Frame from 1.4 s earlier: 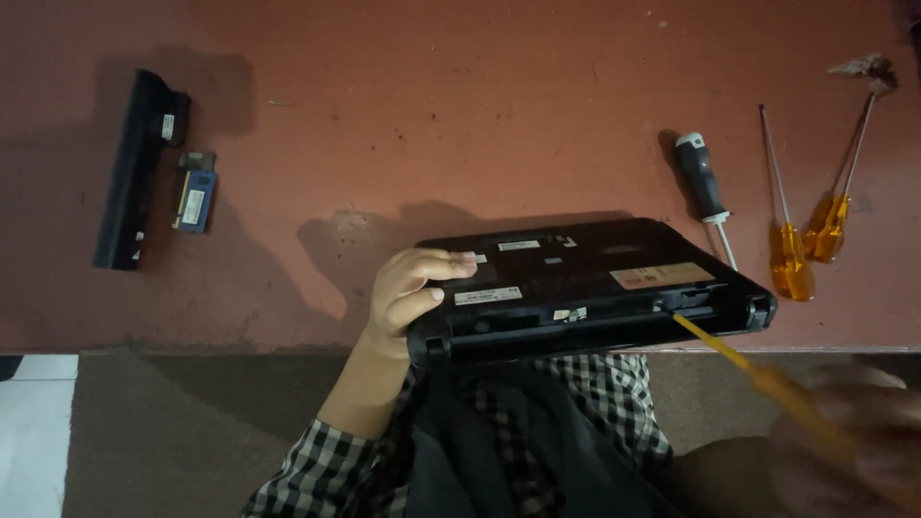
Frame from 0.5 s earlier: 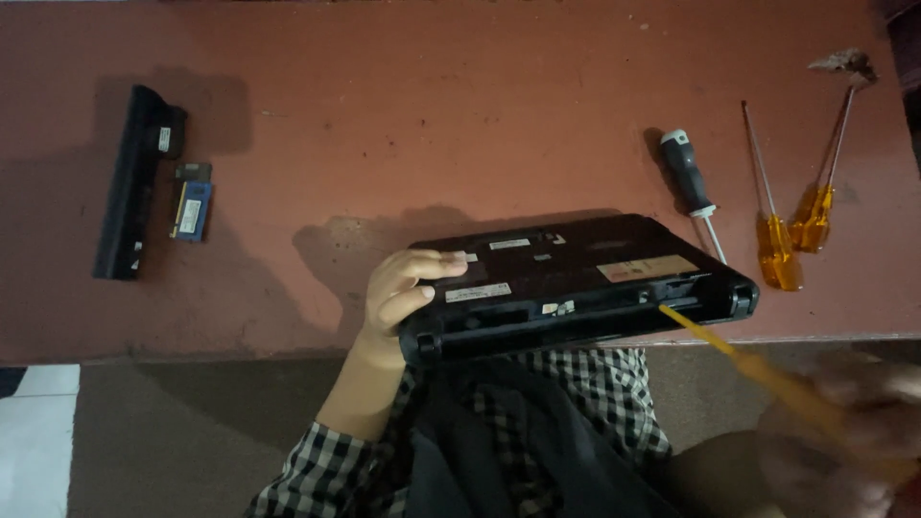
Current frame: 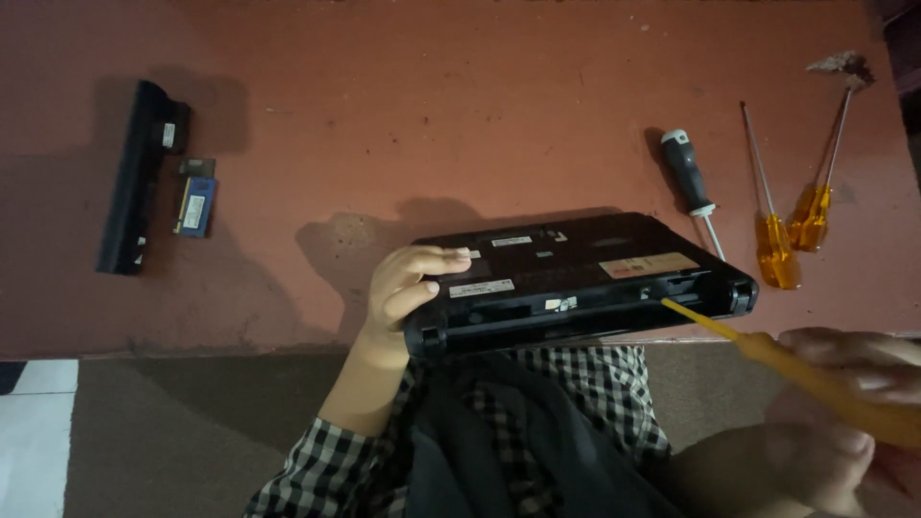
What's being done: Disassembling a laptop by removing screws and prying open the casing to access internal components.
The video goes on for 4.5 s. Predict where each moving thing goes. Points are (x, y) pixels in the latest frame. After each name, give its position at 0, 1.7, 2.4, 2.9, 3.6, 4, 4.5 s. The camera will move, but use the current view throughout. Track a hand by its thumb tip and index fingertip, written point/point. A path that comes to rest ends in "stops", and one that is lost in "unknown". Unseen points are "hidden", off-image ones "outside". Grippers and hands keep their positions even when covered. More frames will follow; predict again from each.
yellow screwdriver with red cap: (794, 368) outside (780, 263) (784, 255) hidden hidden hidden
left hand: (447, 299)/(436, 286) (444, 289)/(441, 284) (428, 286)/(454, 271) (426, 285)/(459, 263) (429, 282)/(459, 262) (432, 284)/(448, 274) (427, 284)/(456, 266)
right hand: (855, 425)/(854, 381) outside (769, 270)/(803, 257) (789, 272)/(805, 223) (780, 251)/(773, 215) (761, 210)/(755, 204) (740, 207)/(732, 206)

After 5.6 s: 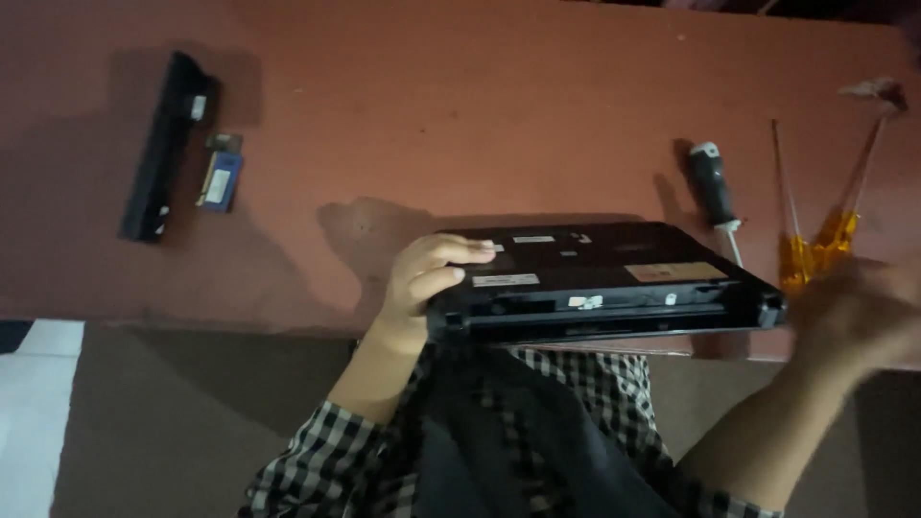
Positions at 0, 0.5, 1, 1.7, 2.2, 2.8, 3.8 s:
yellow screwdriver with red cap: hidden hidden (493, 493) (593, 405) (590, 394) (585, 392) (574, 407)
left hand: (463, 306)/(461, 277) (468, 302)/(462, 273) (483, 305)/(464, 280) (477, 282)/(467, 280) (481, 270)/(474, 276) (483, 273)/(497, 259) (484, 279)/(505, 261)

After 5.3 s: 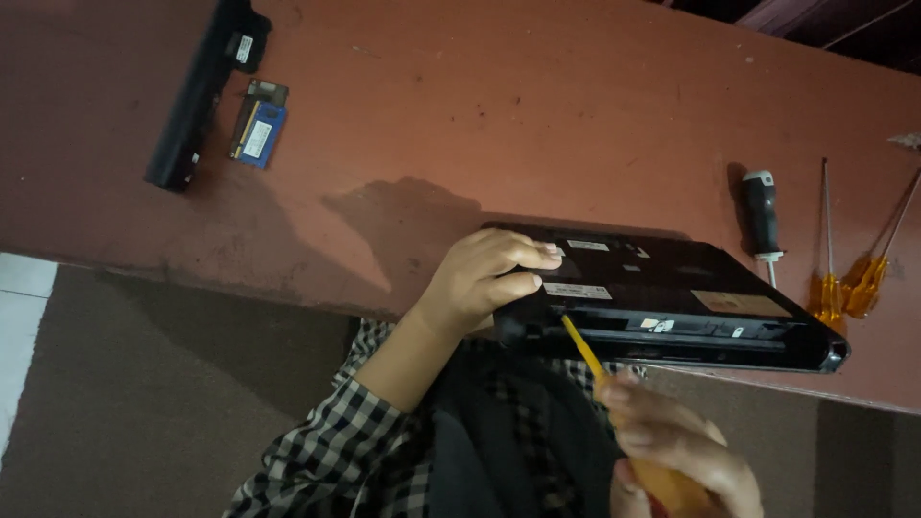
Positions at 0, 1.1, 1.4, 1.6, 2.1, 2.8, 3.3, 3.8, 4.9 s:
yellow screwdriver with red cap: (630, 424) (638, 424) (636, 413) (638, 423) (632, 424) (653, 412) (658, 414) (654, 414) (645, 425)
left hand: (535, 276)/(533, 282) (534, 285)/(546, 273) (529, 270)/(531, 278) (534, 273)/(551, 262) (532, 281)/(546, 268) (529, 276)/(552, 261) (531, 274)/(539, 270) stops
right hand: (629, 477)/(631, 437) (630, 459)/(696, 454) (642, 477)/(653, 458) (624, 484)/(711, 461) (715, 450)/(706, 424) (692, 507)/(708, 457) (697, 508)/(727, 484) (674, 465)/(730, 472) (692, 486)/(705, 469)

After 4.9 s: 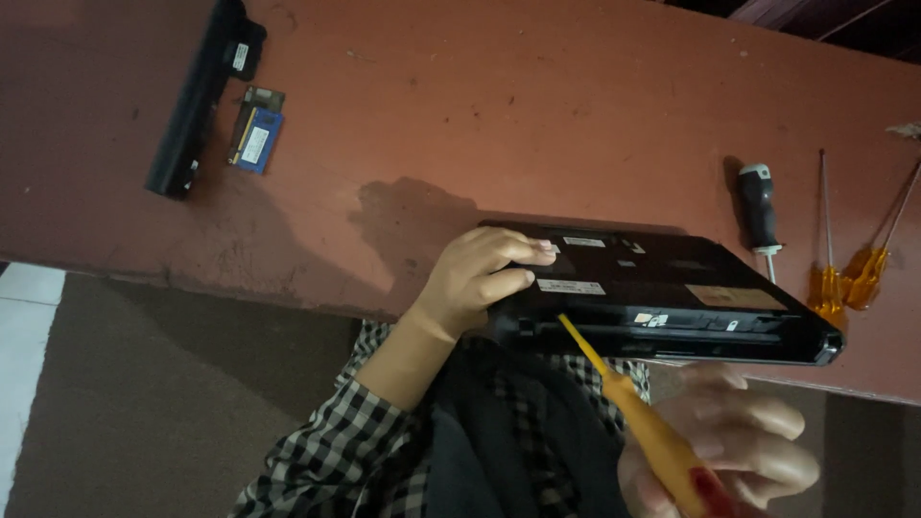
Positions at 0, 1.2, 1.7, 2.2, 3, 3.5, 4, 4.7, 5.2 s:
black HP laptop: (656, 291) (656, 289) (638, 206) (552, 196) (559, 193) (570, 197) stops
yellow screwdriver with red cap: (643, 419) (697, 428) (863, 387) outside outside (681, 300) (655, 329) (633, 309) (624, 303)
left hand: (531, 288)/(535, 269) (531, 269)/(548, 262) (547, 241)/(495, 169) (503, 162)/(450, 199) (519, 179)/(452, 124) (711, 303)/(705, 303) (687, 345)/(643, 350) (657, 317)/(622, 339) (646, 313)/(622, 330)
right hand: (690, 478)/(703, 461) (731, 491)/(802, 470) unknown

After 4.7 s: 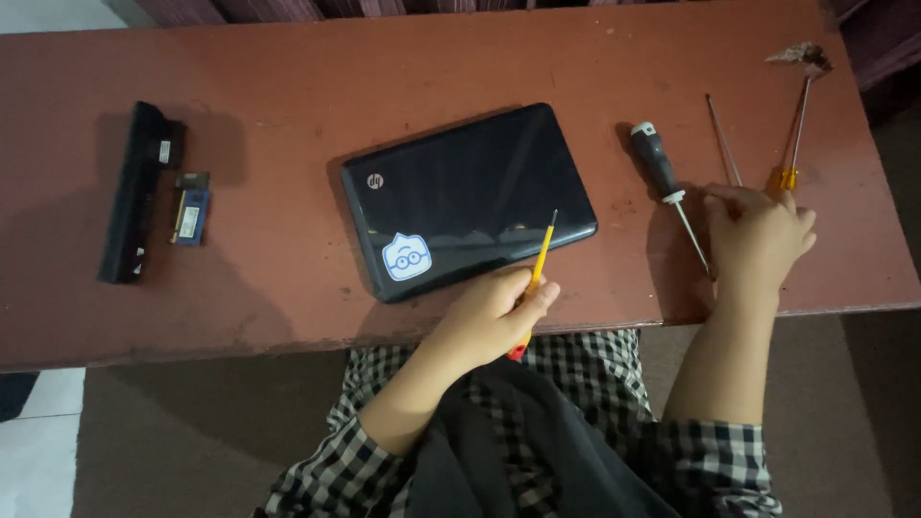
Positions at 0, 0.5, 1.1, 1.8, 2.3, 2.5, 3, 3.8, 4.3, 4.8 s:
black HP laptop: (468, 200) (468, 200) (460, 199) (472, 207) (471, 205) (469, 206) (468, 205) (465, 200) (458, 180) (461, 150)
yellow screwdriver with red cap: (534, 285) (522, 281) (362, 236) (349, 240) (346, 235) (344, 234) (338, 233) (338, 225) stops
left hand: (553, 286)/(536, 315) (540, 285)/(531, 306) (419, 311)/(364, 254) (404, 299)/(360, 225) (402, 294)/(354, 237) (399, 292)/(352, 237) (394, 297)/(347, 246) (390, 295)/(344, 240) (386, 291)/(350, 231) (386, 294)/(348, 244)
right hand: (720, 200)/(715, 189) (716, 201)/(706, 189) (532, 272)/(533, 190) (496, 268)/(467, 273) (481, 281)/(474, 263) (477, 285)/(477, 268) (481, 288)/(498, 279) (491, 242)/(520, 242) (482, 84)/(525, 85) outside

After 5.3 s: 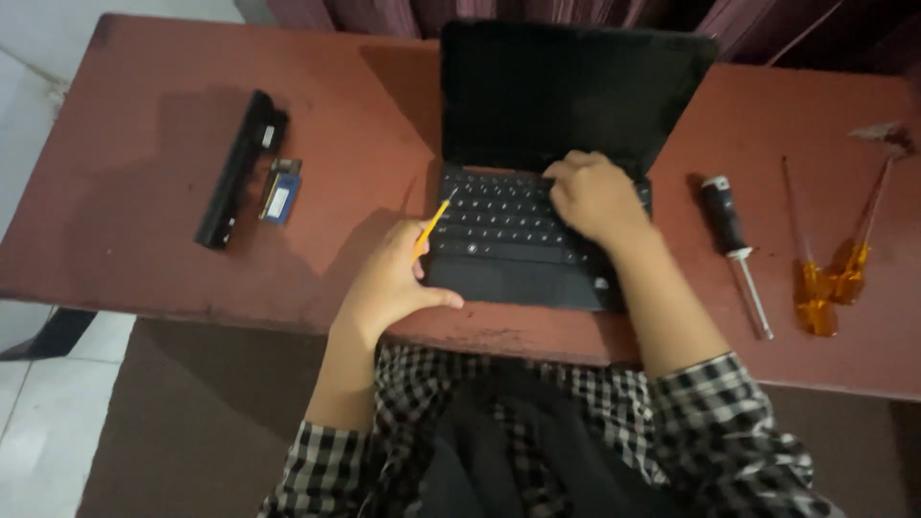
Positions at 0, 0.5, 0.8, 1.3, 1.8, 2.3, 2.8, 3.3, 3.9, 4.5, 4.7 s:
yellow screwdriver with red cap: (424, 237) (435, 195) (431, 196) (431, 195) (409, 201) (422, 209) (422, 223) (424, 215) (430, 218) (425, 222) (422, 224)
black laptop keyboard: (530, 220) (530, 220) (530, 220) (541, 220) (544, 216) (549, 199) (549, 211) (553, 200) stops
left hand: (460, 311)/(429, 243) (470, 206)/(437, 205) (462, 203)/(433, 209) (467, 202)/(439, 198) (431, 203)/(418, 213) (467, 223)/(430, 220) (430, 228)/(421, 233) (452, 216)/(434, 211) (454, 216)/(438, 216) (452, 213)/(432, 219) (449, 214)/(431, 220)
right hand: (559, 188)/(549, 179) (546, 194)/(535, 179) (543, 192)/(532, 179) (521, 188)/(536, 186) (533, 192)/(536, 178) (593, 166)/(593, 164) (650, 178)/(652, 174) (623, 309)/(622, 271) (613, 316)/(621, 272) (620, 249)/(639, 247) (636, 241)/(650, 239)

